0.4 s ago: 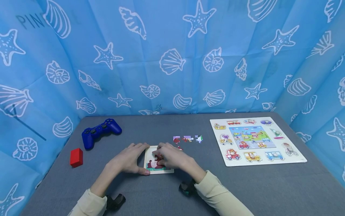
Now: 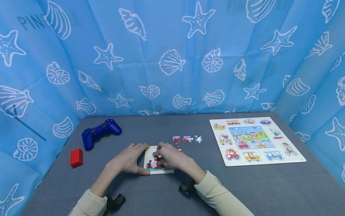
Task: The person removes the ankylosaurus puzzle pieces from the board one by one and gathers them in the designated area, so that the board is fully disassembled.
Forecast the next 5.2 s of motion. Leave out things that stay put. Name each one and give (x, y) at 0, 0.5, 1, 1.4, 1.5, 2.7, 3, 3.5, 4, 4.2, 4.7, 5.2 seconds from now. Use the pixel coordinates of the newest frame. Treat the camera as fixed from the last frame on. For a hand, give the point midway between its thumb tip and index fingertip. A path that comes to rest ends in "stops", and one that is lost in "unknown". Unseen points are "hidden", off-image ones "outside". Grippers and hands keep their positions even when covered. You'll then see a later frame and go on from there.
dark red dinosaur-body puzzle piece: (160, 158) (160, 158) (159, 158) (159, 158) (159, 158) (163, 156) (168, 154) (183, 152) (191, 151) (189, 149) stops
right hand: (159, 161) (159, 161) (158, 159) (159, 159) (160, 159) (164, 157) (170, 155) (186, 151) (193, 150) stops

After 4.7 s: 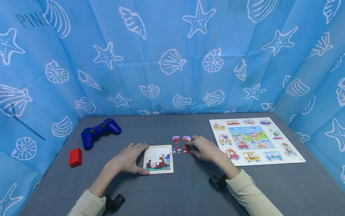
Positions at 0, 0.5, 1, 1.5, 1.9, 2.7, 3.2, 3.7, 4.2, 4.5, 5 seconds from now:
right hand: (191, 149) (191, 148) (192, 149) (187, 146) (174, 149) (166, 159) (166, 160) (165, 160) (167, 159) (167, 160) (168, 155)

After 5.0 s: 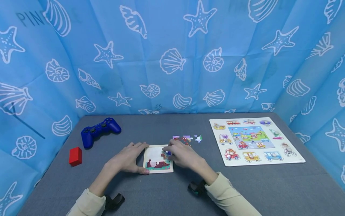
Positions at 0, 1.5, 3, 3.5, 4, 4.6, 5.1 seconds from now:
blue and orange puzzle piece: (167, 154) (200, 148) stops
right hand: (168, 155) (201, 149) (202, 149) (202, 148) (194, 146) (172, 151) (155, 159)

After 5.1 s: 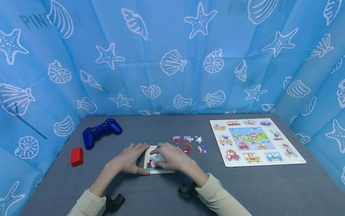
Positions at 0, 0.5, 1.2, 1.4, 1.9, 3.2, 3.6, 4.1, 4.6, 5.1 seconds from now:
green corner puzzle piece with dinosaur tail: (150, 166) (150, 165) (149, 166) (149, 166) (149, 166) (150, 166) (151, 165) (162, 160) (177, 160) (178, 161)
right hand: (156, 160) (151, 165) (151, 167) (150, 167) (151, 168) (152, 168) (152, 166) (164, 162) (178, 161) (180, 163)

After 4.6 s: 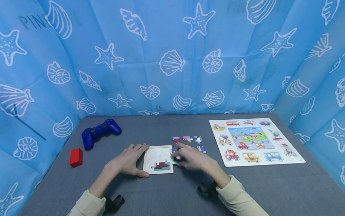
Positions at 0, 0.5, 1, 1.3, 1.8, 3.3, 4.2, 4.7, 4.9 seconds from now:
right hand: (177, 161) (179, 163) (179, 162) (179, 162) (179, 162) (157, 173) stops

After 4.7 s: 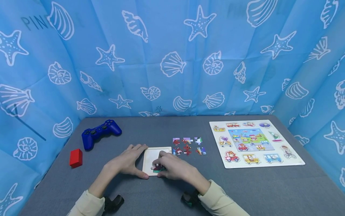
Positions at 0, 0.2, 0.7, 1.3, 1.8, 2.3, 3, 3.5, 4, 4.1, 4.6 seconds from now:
maroon and green puzzle piece with dinosaur legs: (157, 169) (157, 169) (157, 169) (158, 168) (164, 166) (176, 163) (188, 161) stops
right hand: (158, 171) (158, 172) (158, 171) (159, 169) (166, 167) (178, 164) (190, 161) stops

